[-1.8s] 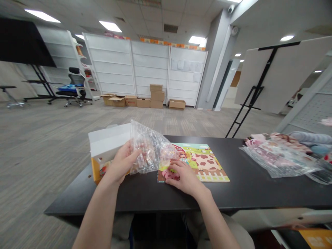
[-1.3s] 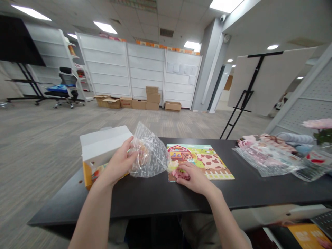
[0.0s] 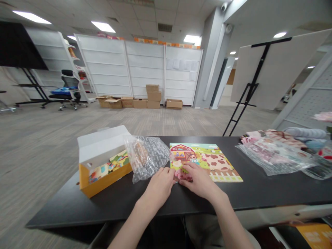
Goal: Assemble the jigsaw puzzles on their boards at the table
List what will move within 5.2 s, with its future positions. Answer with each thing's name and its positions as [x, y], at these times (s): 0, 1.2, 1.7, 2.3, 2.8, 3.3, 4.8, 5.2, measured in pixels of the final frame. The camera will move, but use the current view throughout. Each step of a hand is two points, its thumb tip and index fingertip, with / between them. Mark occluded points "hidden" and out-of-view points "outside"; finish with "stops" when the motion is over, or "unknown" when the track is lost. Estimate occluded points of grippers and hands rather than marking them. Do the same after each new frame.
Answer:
clear plastic bag: [147, 156] [166, 143] [163, 149] stops
farm jigsaw puzzle on its board: [203, 162] [214, 163] stops
pink pig puzzle piece: [183, 176] [190, 176] [190, 176] [190, 175] [191, 175] [190, 169] [187, 165] [184, 164]
left hand: [172, 181]/[175, 176] [162, 159]/[172, 157] [148, 158]/[150, 153] [186, 181]/[185, 174] [186, 178]/[185, 175] [188, 172]/[185, 173] [182, 161]/[185, 162] [183, 168]/[187, 165]
right hand: [181, 181]/[180, 171] [192, 172]/[193, 171] [191, 173]/[193, 171] [196, 180]/[194, 169] [196, 182]/[195, 170] [199, 172]/[195, 172] [195, 161]/[194, 159] [188, 165]/[188, 164]

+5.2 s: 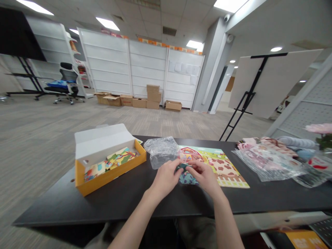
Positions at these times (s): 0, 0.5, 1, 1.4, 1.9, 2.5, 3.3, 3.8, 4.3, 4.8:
pink pig puzzle piece: [183, 166] [179, 168] [165, 157] stops
yellow-green puzzle piece: hidden hidden hidden [183, 168] [187, 168] [188, 168] [189, 168] [190, 166] stops
left hand: [182, 170]/[185, 167] [174, 176]/[180, 163] [158, 162]/[162, 156] [157, 162]/[160, 156] [182, 173]/[181, 172] [185, 177]/[184, 175] [186, 173]/[184, 168] [187, 169]/[185, 168] [183, 167]/[183, 167] [186, 168]/[185, 167]
right hand: [187, 167]/[186, 166] [182, 166]/[179, 167] [167, 166]/[164, 157] [186, 165]/[184, 162] [192, 172]/[194, 168] [195, 172]/[195, 168] [196, 172]/[193, 168] [196, 169]/[194, 165] stops

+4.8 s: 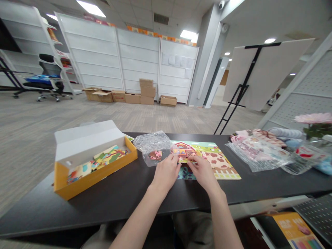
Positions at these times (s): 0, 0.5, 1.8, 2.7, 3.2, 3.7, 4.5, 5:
yellow-green puzzle piece: [184, 160] [185, 158] [176, 159] [156, 156] stops
left hand: [179, 164]/[178, 163] [178, 161]/[177, 161] [169, 162]/[170, 162] [146, 155]/[151, 156] [155, 157]/[159, 156] [176, 180]/[177, 174] [186, 190]/[182, 187] [181, 177]/[179, 175]
right hand: [189, 162]/[187, 162] [192, 159]/[189, 160] [182, 156]/[180, 159] [161, 157]/[161, 151] [189, 159]/[188, 157] [192, 162]/[189, 159] [192, 169]/[193, 166] [187, 168]/[185, 164]

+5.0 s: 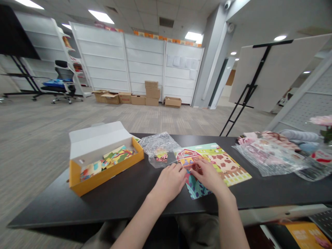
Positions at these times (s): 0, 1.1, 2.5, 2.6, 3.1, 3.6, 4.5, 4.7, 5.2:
red barn puzzle piece: [188, 166] [189, 162] [182, 164] stops
left hand: [187, 178]/[185, 176] [185, 166]/[185, 166] [181, 178]/[184, 175] [181, 179]/[184, 177] [184, 174]/[185, 172] [184, 173]/[188, 172] [185, 179]/[189, 175] [192, 190]/[190, 177] [188, 183]/[186, 174]
right hand: [193, 169]/[191, 165] [192, 169]/[190, 164] [194, 163]/[192, 162] [193, 165]/[191, 162] [194, 162]/[191, 160] [191, 166]/[191, 161] [197, 161]/[193, 156] [196, 161]/[193, 157] [193, 161]/[192, 157]

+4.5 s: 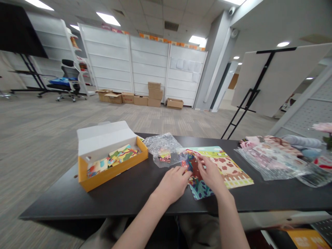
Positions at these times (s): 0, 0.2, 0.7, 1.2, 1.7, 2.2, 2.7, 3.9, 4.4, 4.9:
red barn puzzle piece: [185, 165] [185, 165] [185, 165] [184, 167] [185, 169] [187, 164] [168, 160] stops
red and yellow barn puzzle piece: hidden hidden hidden hidden hidden hidden [176, 159] [182, 165] [173, 159] [166, 159]
left hand: [188, 180]/[192, 176] [195, 190]/[193, 178] [191, 184]/[189, 174] [183, 176]/[184, 162] [185, 176]/[186, 173] [187, 174]/[190, 166] [161, 157]/[163, 149] [162, 160]/[166, 153] [162, 163]/[169, 156] [161, 162]/[167, 150]
right hand: [200, 162]/[196, 158] [198, 163]/[195, 158] [196, 163]/[195, 158] [187, 174]/[185, 164] [189, 169]/[186, 168] [192, 163]/[190, 160] [171, 157]/[173, 157] [186, 161]/[188, 159] [176, 152]/[177, 155] [167, 164]/[165, 156]

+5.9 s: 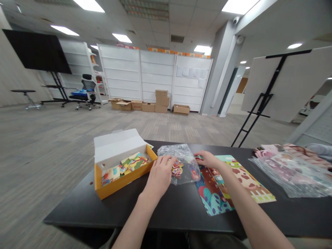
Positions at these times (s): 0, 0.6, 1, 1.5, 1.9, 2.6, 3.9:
pale green puzzle piece with red roof edge: [198, 158] [199, 158] [200, 158] [188, 159] [179, 158] [183, 163] [179, 163]
red barn roof puzzle piece: hidden hidden [204, 162] [197, 162] [197, 156] [188, 164] hidden
left hand: [168, 168]/[177, 158] [169, 164]/[175, 156] [170, 164]/[174, 156] [183, 164]/[179, 154] [177, 162]/[175, 156] [183, 167]/[183, 162] [186, 188]/[184, 174]
right hand: [197, 161]/[194, 157] [197, 162]/[195, 156] [197, 157]/[199, 157] [193, 158]/[194, 156] [195, 155]/[195, 151] [188, 160]/[187, 159] [203, 152]/[203, 154]

